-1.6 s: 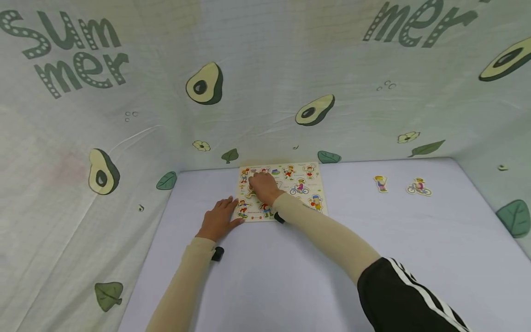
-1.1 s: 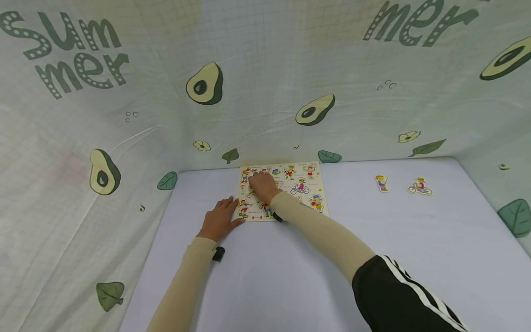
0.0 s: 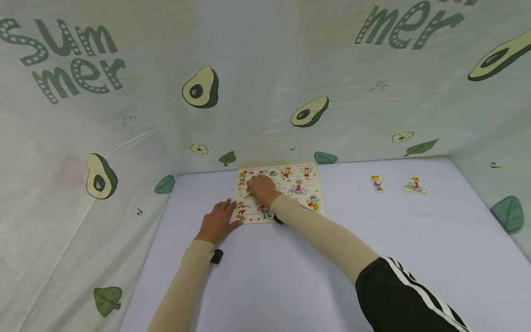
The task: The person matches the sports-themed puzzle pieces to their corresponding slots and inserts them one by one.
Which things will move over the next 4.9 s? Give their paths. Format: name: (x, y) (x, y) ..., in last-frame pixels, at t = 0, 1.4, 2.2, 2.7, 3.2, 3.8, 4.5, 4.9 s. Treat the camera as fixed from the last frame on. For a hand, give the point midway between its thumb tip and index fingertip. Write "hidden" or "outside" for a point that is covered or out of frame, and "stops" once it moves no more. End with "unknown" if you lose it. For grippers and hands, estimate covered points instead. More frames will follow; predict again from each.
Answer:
standing child puzzle piece: (377, 184) hidden (374, 183) (376, 182) (370, 186) (337, 183) (302, 187) (288, 186)
right hand: (251, 191) (365, 184) (377, 185) (382, 183) (375, 185) (341, 184) (302, 188) (287, 188)

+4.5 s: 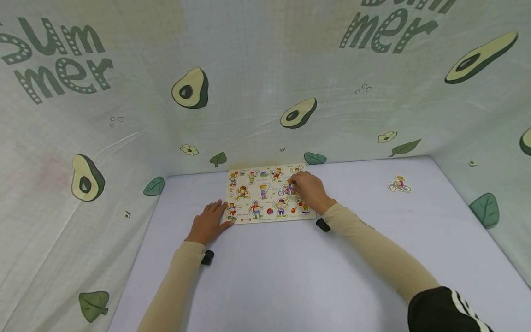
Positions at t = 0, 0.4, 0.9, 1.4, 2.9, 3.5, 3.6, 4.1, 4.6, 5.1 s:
standing child puzzle piece: (293, 187) (279, 186) (265, 190) stops
right hand: (293, 188) (278, 189) (264, 190) (263, 189) (283, 190) (333, 184) (341, 184) (373, 185) (397, 186) (405, 186)

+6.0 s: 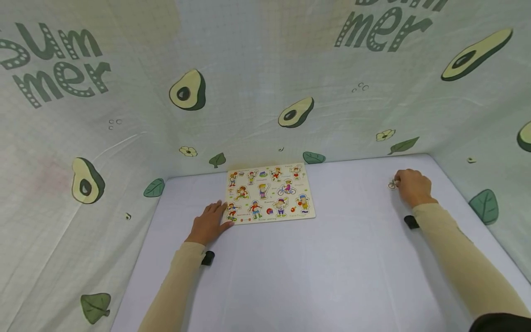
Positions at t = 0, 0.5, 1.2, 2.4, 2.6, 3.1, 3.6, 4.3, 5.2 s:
cyclist puzzle piece: (398, 183) (381, 183) (338, 182) (294, 187) (293, 187) (288, 187) stops
right hand: (404, 182) (387, 182) (341, 181) (295, 189) (293, 188) (289, 187) (286, 187) (285, 189) (296, 196)

